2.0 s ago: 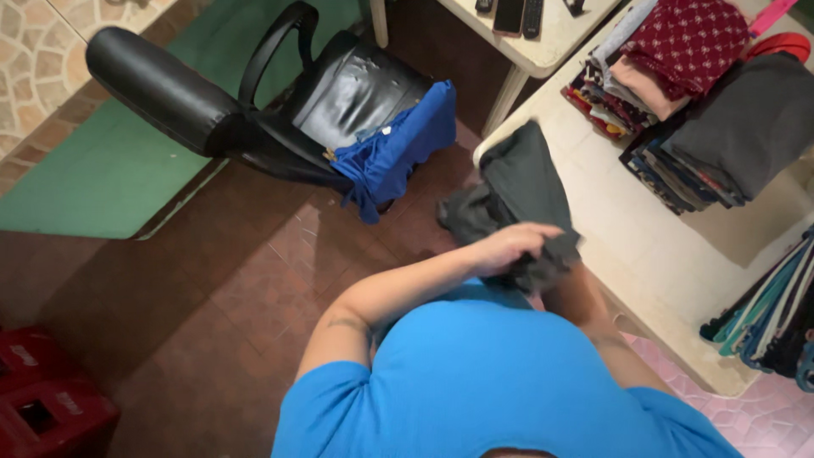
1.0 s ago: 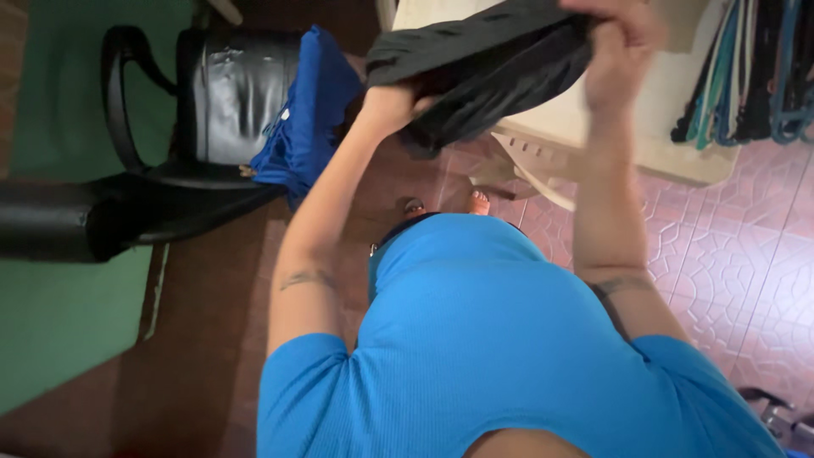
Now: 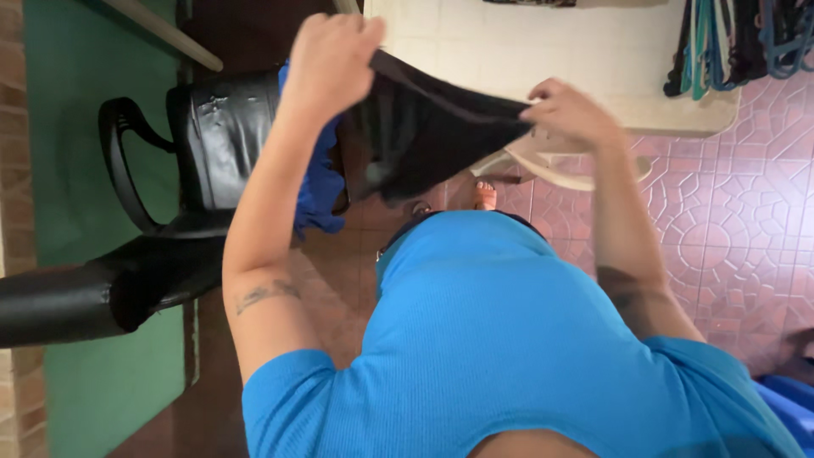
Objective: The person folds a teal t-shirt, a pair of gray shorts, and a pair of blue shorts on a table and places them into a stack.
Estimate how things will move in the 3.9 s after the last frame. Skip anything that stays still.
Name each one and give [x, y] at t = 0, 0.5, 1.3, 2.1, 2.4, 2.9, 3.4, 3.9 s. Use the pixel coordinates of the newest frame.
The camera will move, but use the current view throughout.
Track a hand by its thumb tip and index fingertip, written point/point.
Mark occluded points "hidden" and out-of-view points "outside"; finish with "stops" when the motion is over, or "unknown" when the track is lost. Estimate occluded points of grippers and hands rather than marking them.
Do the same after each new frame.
dark gray shorts: [426, 127] [488, 104] [505, 75] [520, 70] [494, 75] [454, 85] [462, 37] [482, 58]
left hand: [363, 55]/[373, 33] [359, 57]/[349, 51] [433, 129]/[429, 112] [385, 44]/[391, 49] [396, 14]/[384, 15] [416, 36]/[405, 20] outside [409, 121]/[416, 115]
right hand: [530, 117]/[531, 110] [620, 28]/[618, 37] [568, 32]/[578, 10] [637, 91]/[659, 71] [608, 94]/[626, 72] [515, 53]/[508, 32] [583, 48]/[587, 33] [581, 113]/[576, 81]

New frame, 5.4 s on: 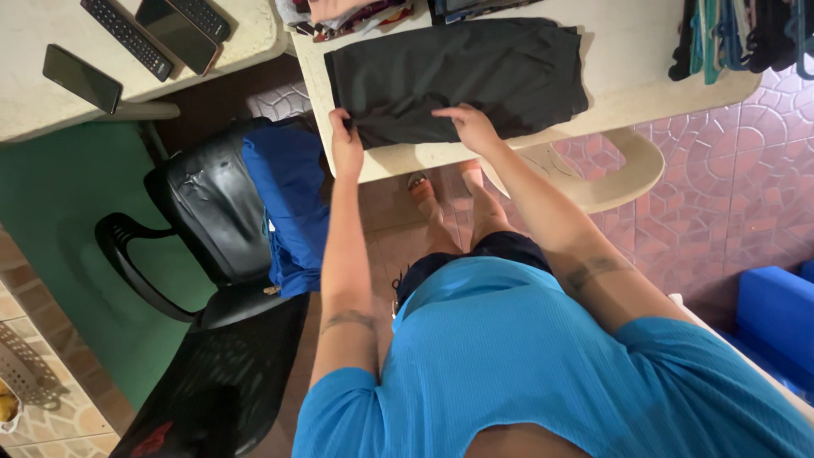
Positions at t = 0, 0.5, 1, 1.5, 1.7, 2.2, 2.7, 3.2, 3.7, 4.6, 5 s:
dark gray shorts: [455, 80] [450, 94] [465, 85] [485, 88] [483, 94] [430, 118] [448, 109] [466, 117] [462, 109] [480, 112] [506, 61]
left hand: [352, 126]/[342, 111] [346, 149]/[312, 135] [383, 133]/[367, 103] [512, 154]/[488, 100] [446, 159]/[406, 119] [330, 174]/[329, 158] [431, 162]/[399, 128] [417, 159]/[397, 143] [425, 162]/[403, 140] [470, 156]/[469, 144] [453, 111]/[460, 65]
right hand: [454, 120]/[439, 115] [432, 150]/[421, 117] [407, 121]/[405, 107] [501, 90]/[487, 99] [407, 109]/[394, 123] [451, 164]/[447, 138] [475, 153]/[474, 134] [401, 105]/[383, 73] [387, 134]/[396, 114] [499, 132]/[508, 118] [557, 53]/[552, 41]

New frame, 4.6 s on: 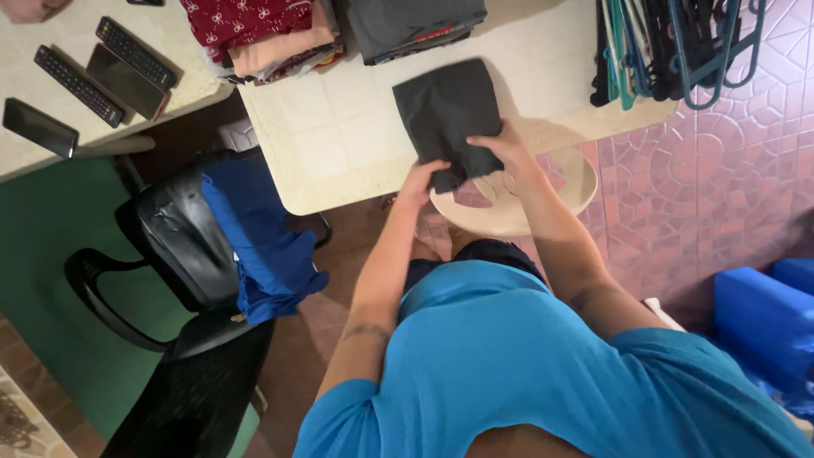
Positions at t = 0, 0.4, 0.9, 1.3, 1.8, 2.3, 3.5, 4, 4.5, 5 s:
dark gray shorts: [449, 121] [455, 74] outside outside outside stops
blue shorts with white trim: [258, 239] [258, 239] [258, 239] [258, 239] [258, 239] [292, 212] [285, 200] [277, 194] [297, 216] [266, 193]
teal plastic hanger: hidden hidden hidden hidden hidden [271, 234] hidden [269, 216] [247, 109] [266, 108]
left hand: [446, 163]/[446, 153] [415, 118]/[420, 77] [396, 16]/outside outside [384, 100]/[368, 82] [313, 234]/[314, 252] [337, 219]/[322, 224] [300, 210]/[305, 202] [318, 181]/[312, 174] [277, 134]/[283, 129]
right hand: [470, 139]/[479, 127] [510, 64]/[506, 55] outside outside [385, 75]/[386, 46] [301, 225]/[303, 218] [295, 223]/[298, 213] [301, 203]/[287, 199] [257, 150]/[252, 141] [374, 215]/[378, 188]

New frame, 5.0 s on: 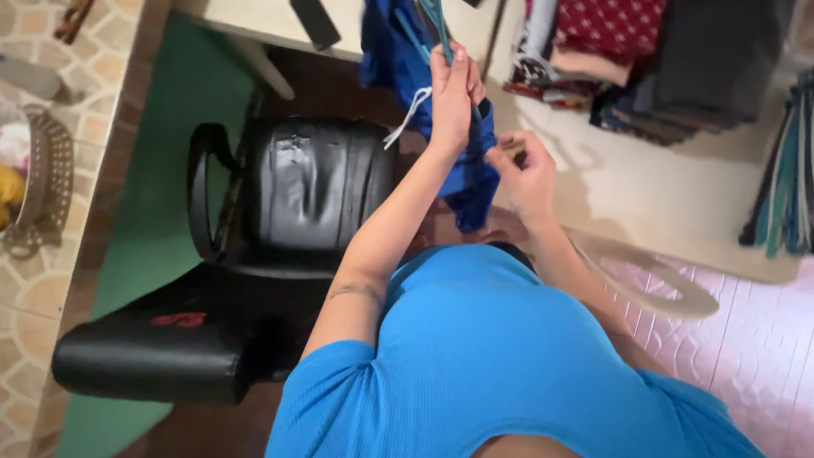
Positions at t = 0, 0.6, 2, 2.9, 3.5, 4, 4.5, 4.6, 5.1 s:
blue shorts with white trim: [417, 89] [438, 110] [567, 137] [579, 198] [612, 245] [574, 227] [580, 222] [584, 211] [602, 173]
teal plastic hanger: [445, 45] [497, 73] [684, 155] [711, 169] [793, 241] [778, 128] [790, 91] [811, 79] outside
left hand: [463, 49]/[465, 52] [514, 123]/[503, 96] [629, 208]/[635, 185] [657, 142]/[657, 99] [624, 124]/[623, 120] [629, 190]/[624, 182] [600, 178]/[610, 176] [610, 168]/[606, 171] [641, 218]/[639, 219]
right hand: [488, 153]/[501, 138] [556, 82]/[563, 85] [762, 55]/[769, 69] [648, 229]/[645, 209] [758, 293]/[740, 290] outside [803, 149]/[807, 155] [809, 147]/[811, 151] [546, 136]/[541, 129]

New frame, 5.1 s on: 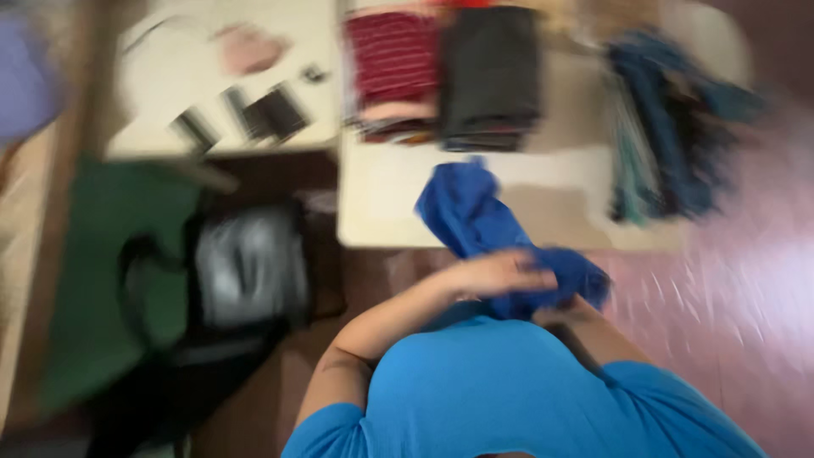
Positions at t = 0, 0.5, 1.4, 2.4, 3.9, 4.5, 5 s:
blue shorts with white trim: [502, 242] [338, 248] [387, 287] [329, 261] [335, 291] [318, 282] [307, 307]
left hand: [539, 282]/[545, 278] [381, 280]/[328, 271] [338, 264]/[354, 267] [336, 240]/[336, 235] [265, 286]/[263, 283] [228, 251]/[197, 251] [286, 285]/[287, 253]
right hand: [443, 223]/[439, 216] [302, 259]/[292, 250] [464, 242]/[460, 241] [358, 283]/[343, 239] [428, 217]/[417, 220] [383, 304]/[385, 294] [346, 291]/[323, 294]

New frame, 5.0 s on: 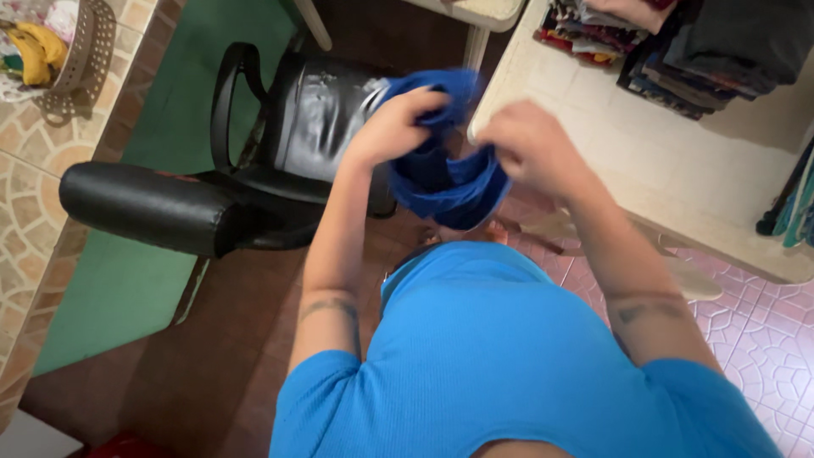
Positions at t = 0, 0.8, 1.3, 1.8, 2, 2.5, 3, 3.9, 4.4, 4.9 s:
blue shorts with white trim: [443, 153] [468, 143] [503, 135] [503, 165] [552, 170] [659, 195] [682, 145] [589, 137] [593, 152] [599, 157]
left hand: [423, 124]/[442, 88] [431, 129]/[440, 119] [467, 125]/[461, 93] [443, 153]/[441, 121] [429, 174]/[426, 153] [521, 151]/[530, 119] [545, 104]/[553, 88] [523, 92]/[527, 65] [537, 81]/[534, 74] [521, 104]/[531, 96]
right hand: [496, 150]/[479, 140] [501, 137]/[496, 128] [585, 111]/[593, 91] [549, 134]/[539, 109] [627, 137]/[620, 123] [811, 199]/[808, 181] [783, 209]/[806, 173] [651, 153]/[652, 144] [586, 102]/[609, 75] [600, 142]/[601, 131]

